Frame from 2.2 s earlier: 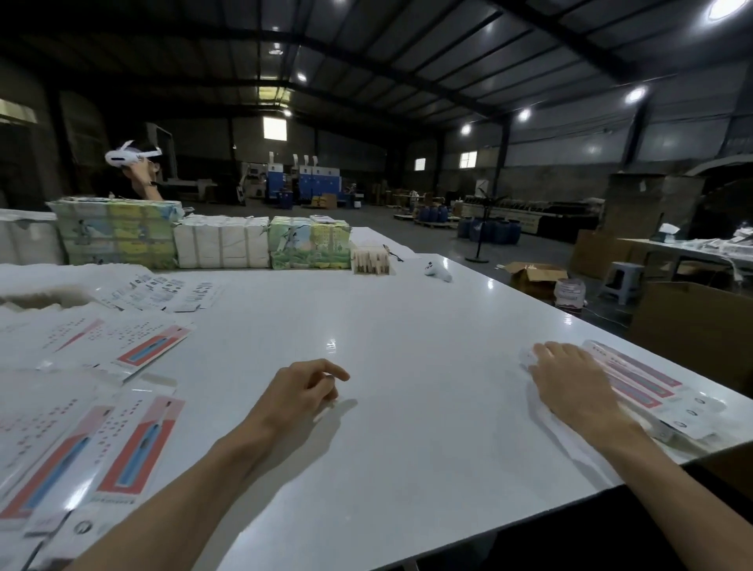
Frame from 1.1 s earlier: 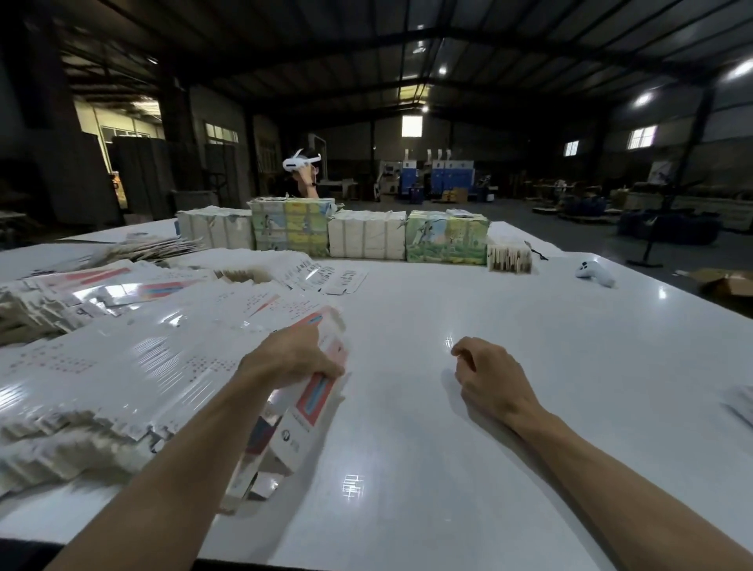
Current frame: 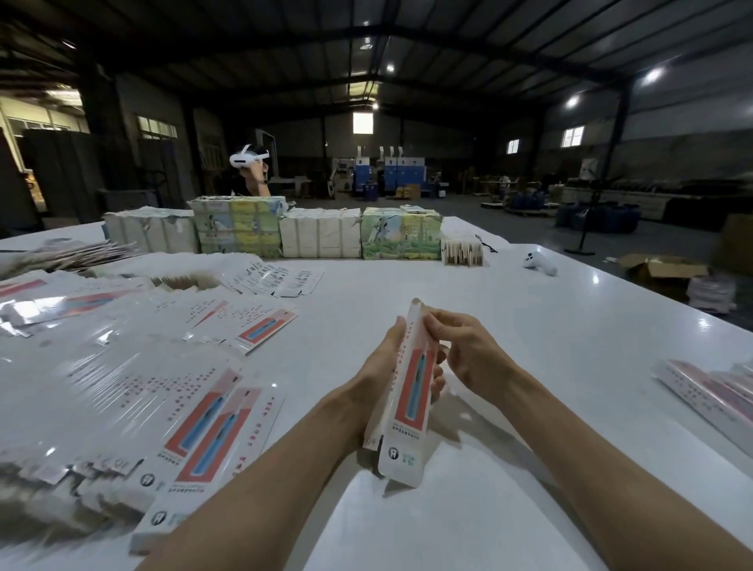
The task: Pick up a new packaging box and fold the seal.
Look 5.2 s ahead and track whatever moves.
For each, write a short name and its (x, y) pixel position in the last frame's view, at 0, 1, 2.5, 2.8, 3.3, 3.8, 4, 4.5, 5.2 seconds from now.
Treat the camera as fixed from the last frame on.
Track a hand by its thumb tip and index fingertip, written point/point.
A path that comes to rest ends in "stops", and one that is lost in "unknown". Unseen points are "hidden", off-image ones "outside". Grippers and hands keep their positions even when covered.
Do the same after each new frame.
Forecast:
white and pink toothbrush box: (411, 391) (420, 369) (413, 387) (413, 391) (418, 393) (415, 393) (410, 387) (423, 381) (533, 373)
left hand: (404, 318)/(439, 358) (400, 310)/(396, 278) (448, 378)/(419, 313) (449, 386)/(425, 321) (454, 387)/(425, 317) (449, 383)/(417, 314) (442, 377)/(409, 313) (442, 349)/(401, 308) (426, 340)/(445, 352)
right hand: (426, 316)/(412, 329) (422, 314)/(425, 288) (442, 302)/(438, 294) (442, 315)/(431, 310) (443, 316)/(432, 314) (441, 316)/(426, 315) (428, 321)/(423, 316) (427, 317)/(429, 304) (516, 374)/(531, 360)

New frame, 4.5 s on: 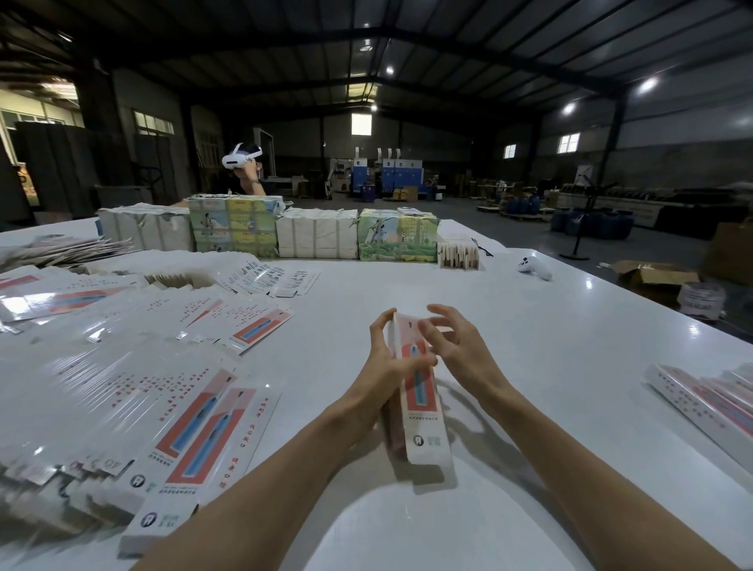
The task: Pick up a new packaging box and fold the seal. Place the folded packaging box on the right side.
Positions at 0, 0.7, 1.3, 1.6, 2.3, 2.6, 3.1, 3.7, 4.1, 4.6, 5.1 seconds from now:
white and pink toothbrush box: (418, 384) (529, 378) (696, 415) (677, 404) stops
white and pink toothbrush box: (205, 449) (205, 449) (205, 449) (205, 449) (206, 452) (215, 441) (353, 371) (384, 380) (380, 374) (391, 369) (400, 376)
left hand: (437, 352)/(396, 310) (421, 343)/(440, 355) (431, 362)/(449, 376) (426, 375)/(436, 392) (266, 425)/(215, 385) (276, 417)/(213, 400) (378, 343)/(367, 357) (408, 339)/(408, 349) (373, 313)/(408, 343) (378, 314)/(369, 301) (435, 364)/(399, 303)
right hand: (423, 319)/(425, 307) (510, 378)/(525, 364) (656, 400)/(663, 375) (510, 345)/(515, 340) (425, 358)/(421, 359) (422, 361)/(419, 363) (422, 349)/(416, 353) (410, 321)/(401, 309) (398, 311)/(399, 320) (394, 321)/(412, 291) (405, 325)/(407, 309)

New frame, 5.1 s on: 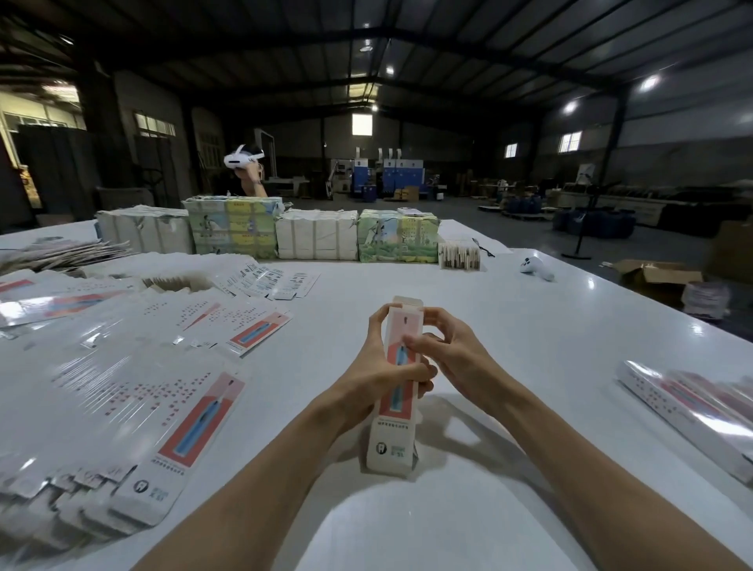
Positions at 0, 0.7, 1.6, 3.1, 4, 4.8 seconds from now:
white and pink toothbrush box: (399, 383) (398, 393) (395, 388) (630, 408) (671, 416) (671, 416)
white and pink toothbrush box: (193, 432) (193, 432) (193, 432) (193, 432) (193, 432) (200, 413)
left hand: (435, 369)/(399, 306) (441, 379)/(416, 317) (433, 370)/(400, 314) (416, 357)/(435, 355) (383, 352)/(405, 350) (227, 398)/(198, 365)
right hand: (403, 330)/(406, 313) (440, 304)/(426, 316) (421, 322)/(413, 312) (603, 388)/(591, 370) (436, 353)/(436, 359) (422, 370)/(415, 380)

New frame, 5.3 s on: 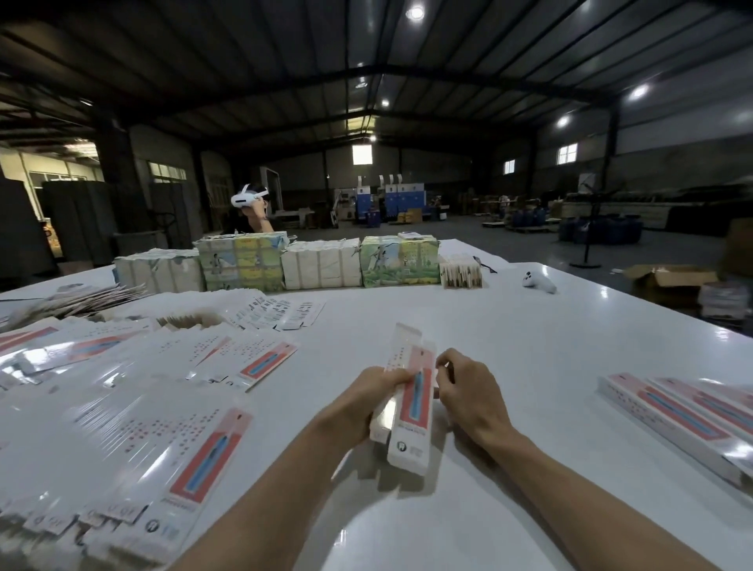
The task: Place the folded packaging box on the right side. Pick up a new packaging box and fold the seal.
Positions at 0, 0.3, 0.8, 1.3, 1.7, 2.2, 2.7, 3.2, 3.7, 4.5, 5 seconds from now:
white and pink toothbrush box: (411, 398) (419, 410) (414, 408) (397, 387) (412, 398) (406, 418) (403, 424) (405, 426) (397, 425) (411, 393) (574, 403)
left hand: (414, 372)/(414, 387) (427, 380)/(426, 389) (401, 351)/(437, 378) (394, 349)/(420, 367) (398, 352)/(380, 324) (448, 392)/(404, 339) (445, 408)/(417, 349) (445, 412)/(414, 345) (437, 406)/(409, 343) (381, 340)/(400, 352) (405, 364)/(422, 365)
right hand: (438, 366)/(435, 371) (428, 346)/(423, 336) (429, 346)/(421, 354) (415, 347)/(429, 323) (418, 352)/(423, 321) (417, 366)/(415, 348) (442, 346)/(432, 342) (438, 345)/(432, 346) (427, 350)/(419, 346) (384, 388)/(398, 358) (562, 394)/(564, 383)

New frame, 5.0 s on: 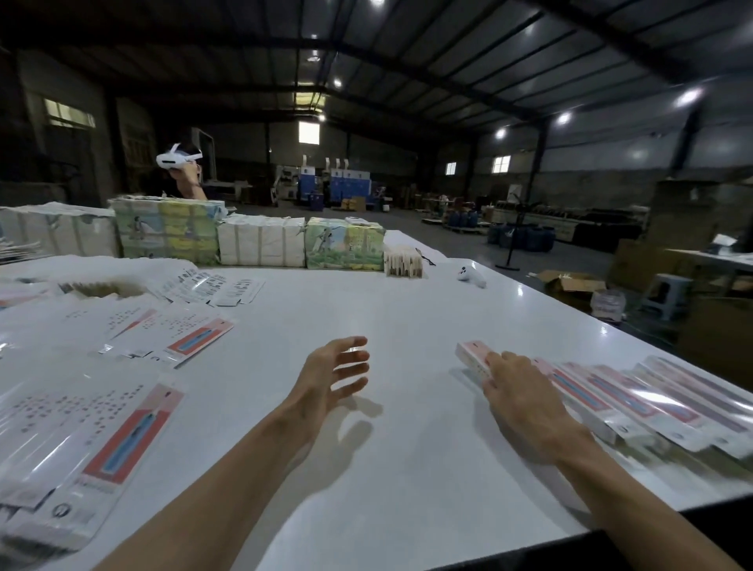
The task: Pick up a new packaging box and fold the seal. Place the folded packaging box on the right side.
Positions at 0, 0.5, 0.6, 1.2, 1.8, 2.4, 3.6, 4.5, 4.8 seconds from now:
white and pink toothbrush box: (500, 379) (568, 398) stops
white and pink toothbrush box: (124, 446) (124, 446) (124, 446) (121, 459) (204, 397) (345, 405) (343, 382) (339, 391) (337, 401)
left hand: (352, 342)/(368, 344) (363, 362)/(380, 357) (363, 364)/(380, 360) (190, 409)/(147, 378) (242, 354)/(225, 359) (360, 350)/(356, 377) (322, 332)/(342, 344) (372, 372)/(341, 324) (375, 376)/(349, 334)
right hand: (488, 374)/(491, 364) (539, 391)/(540, 366) (504, 379)/(506, 359) (355, 366)/(352, 367) (353, 368)/(345, 368) (354, 335)/(345, 328) (351, 327)/(357, 315) (356, 322)/(352, 320) (367, 333)/(360, 327)

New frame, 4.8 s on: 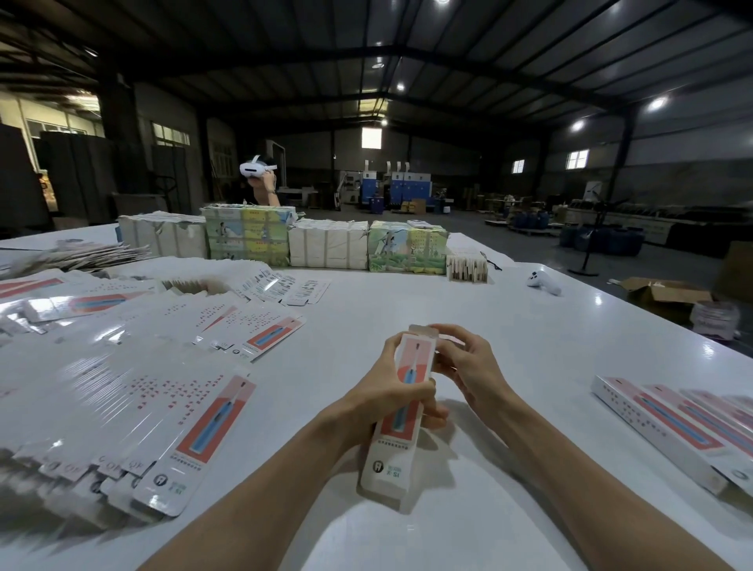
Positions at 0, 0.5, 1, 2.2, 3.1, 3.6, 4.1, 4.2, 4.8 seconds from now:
white and pink toothbrush box: (402, 407) (403, 412) (404, 410) (401, 411) (464, 378) (645, 427) stops
left hand: (441, 384)/(415, 339) (444, 400)/(423, 342) (443, 400)/(418, 330) (437, 398)/(412, 337) (401, 331)/(409, 343) (432, 379)/(447, 371) (415, 390)/(435, 382) (402, 382)/(421, 376) (257, 405)/(218, 368)
right hand: (433, 340)/(426, 333) (434, 332)/(429, 338) (434, 336)/(430, 341) (430, 344)/(421, 340) (444, 380)/(452, 360) (612, 416)/(616, 396) (486, 355)/(489, 339) (449, 352)/(451, 342) (435, 370)/(425, 362)

